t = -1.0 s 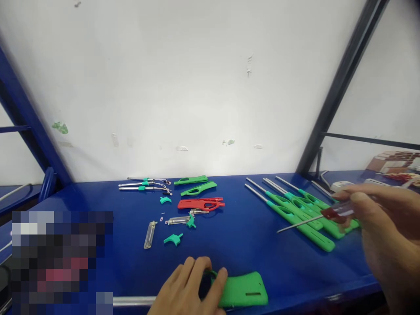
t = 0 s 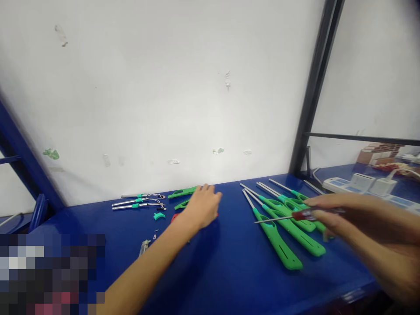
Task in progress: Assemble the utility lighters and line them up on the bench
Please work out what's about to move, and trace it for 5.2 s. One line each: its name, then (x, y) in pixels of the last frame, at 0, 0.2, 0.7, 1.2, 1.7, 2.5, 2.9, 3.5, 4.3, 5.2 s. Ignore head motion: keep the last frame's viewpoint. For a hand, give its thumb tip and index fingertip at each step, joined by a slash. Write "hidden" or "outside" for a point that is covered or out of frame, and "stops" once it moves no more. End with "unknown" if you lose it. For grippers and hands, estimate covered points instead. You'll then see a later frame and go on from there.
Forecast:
red and purple screwdriver: (297, 216) (260, 227) (237, 241) (238, 233) stops
green lighter cover half: (189, 202) (189, 202) (193, 197) (205, 218) (219, 264) (180, 275) (183, 271) stops
green lighter base half: (189, 205) (189, 205) (193, 199) (206, 222) (226, 279) (231, 284) (228, 286) (230, 286) (222, 287) (220, 293)
metal nozzle tube with igniter wires: (136, 207) (136, 207) (136, 207) (136, 207) (136, 207) (136, 207) (136, 207) (138, 206) hidden (176, 308)
left hand: (221, 208)/(220, 198) (196, 202)/(195, 195) (195, 204)/(193, 197) (198, 231)/(200, 221) (204, 279)/(211, 253) (178, 264)/(177, 281) (161, 231)/(167, 230) (150, 209)/(150, 201) unknown
right hand: (316, 210)/(315, 203) (266, 228)/(266, 225) (245, 244)/(237, 241) (247, 236)/(239, 235) (243, 233)/(238, 233) (251, 289)/(240, 269) (248, 291)/(236, 273) (249, 292)/(236, 272) (240, 293)/(228, 279) (243, 298)/(233, 285)

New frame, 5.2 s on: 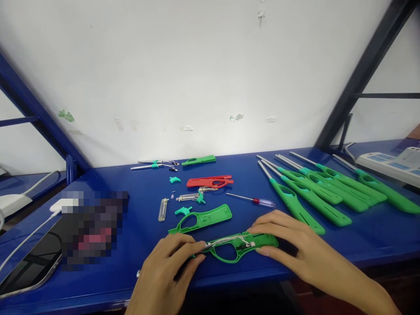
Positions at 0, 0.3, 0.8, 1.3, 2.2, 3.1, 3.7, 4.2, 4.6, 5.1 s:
green lighter base half: (240, 244) (240, 245) (240, 245) (238, 244) (238, 244) (239, 243) (245, 244) (245, 245) (246, 247) (250, 248)
teal plastic trigger: (184, 211) (184, 211) (184, 211) (184, 211) (184, 211) (209, 229) (233, 250) (233, 248) (238, 249) (242, 252)
left hand: (197, 251)/(206, 245) (199, 255)/(206, 244) (196, 251)/(207, 246) (196, 251)/(208, 248) (195, 252)/(202, 240) (194, 228)/(203, 223) (214, 252)/(228, 246) (214, 250)/(228, 241) (221, 252)/(234, 248) (223, 254)/(237, 248)
right hand: (257, 249)/(246, 239) (258, 249)/(247, 239) (257, 249)/(247, 239) (257, 249)/(246, 238) (257, 248)/(257, 248) (257, 248)/(257, 247) (246, 248)/(248, 248) (248, 242)/(250, 245) (249, 247)/(250, 248) (250, 248)/(253, 251)

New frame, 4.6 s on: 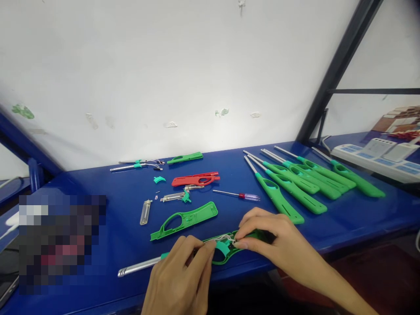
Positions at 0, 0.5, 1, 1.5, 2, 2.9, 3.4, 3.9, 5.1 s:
left hand: (205, 252)/(219, 247) (207, 254)/(221, 247) (204, 254)/(219, 246) (200, 253)/(216, 243) (200, 252)/(216, 243) (198, 253)/(218, 242) (219, 260)/(220, 247) (218, 257)/(220, 246) (217, 257)/(214, 245)
right hand: (234, 244)/(235, 245) (234, 245)/(238, 248) (236, 246)/(237, 246) (238, 261)/(234, 254) (238, 261)/(232, 254) (240, 258)/(238, 255) (239, 256)/(241, 253) (240, 258)/(238, 259) (240, 257)/(236, 254)

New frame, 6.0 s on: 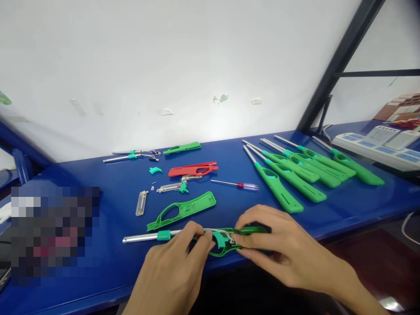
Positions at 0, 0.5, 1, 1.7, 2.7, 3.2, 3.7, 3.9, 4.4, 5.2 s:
metal nozzle tube with igniter wires: (176, 234) (176, 233) (176, 235) (176, 244) (176, 246) (173, 248) stops
left hand: (204, 243)/(213, 238) (209, 235)/(215, 242) (183, 238)/(194, 226) (178, 242)/(190, 239) (181, 243)/(187, 257) (190, 239)/(193, 249) (190, 240)/(210, 236) (190, 241)/(210, 237) (190, 241)/(209, 234) (185, 250)/(213, 234)
right hand: (242, 248)/(235, 248) (241, 246)/(235, 242) (241, 244)/(239, 242) (241, 244)/(236, 241) (241, 244)/(236, 242) (239, 243)/(236, 241) (240, 244)/(227, 236) (239, 244)/(227, 236) (234, 229)/(231, 237) (230, 238)/(230, 236)

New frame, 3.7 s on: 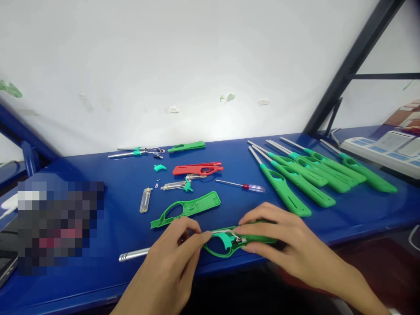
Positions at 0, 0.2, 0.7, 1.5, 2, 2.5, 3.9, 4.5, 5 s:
left hand: (194, 239)/(215, 236) (195, 240)/(214, 237) (194, 240)/(214, 234) (189, 249)/(218, 234) (190, 246)/(220, 233) (189, 247)/(219, 232) (194, 244)/(215, 234) stops
right hand: (245, 245)/(232, 237) (244, 246)/(232, 237) (240, 231)/(237, 238) (235, 239)/(235, 238) (236, 229)/(238, 233) (228, 210)/(235, 217) (232, 224)/(237, 229) (232, 232)/(232, 236) (230, 232)/(231, 232)

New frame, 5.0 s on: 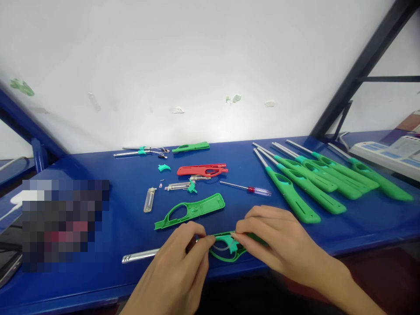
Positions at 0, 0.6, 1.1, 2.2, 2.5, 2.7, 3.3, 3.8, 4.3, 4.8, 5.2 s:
clear fuel tank: (178, 186) (178, 186) (178, 186) (177, 188) (175, 180) (184, 159) (261, 188) (253, 195) (257, 195) stops
left hand: (200, 247)/(221, 237) (199, 246)/(220, 237) (204, 240)/(217, 237) (162, 203)/(174, 202) (156, 187)/(164, 186) (161, 189)/(166, 190) (173, 173)/(177, 178) (217, 179)/(217, 183) (231, 187)/(232, 194) stops
right hand: (236, 236)/(237, 236) (240, 228)/(241, 232) (240, 222)/(240, 225) (176, 191)/(179, 186) (175, 180)/(174, 178) (179, 166)/(181, 161) (251, 194)/(247, 190) (243, 199)/(238, 195) (245, 200)/(242, 196) (246, 200)/(241, 195) (244, 199)/(238, 194)

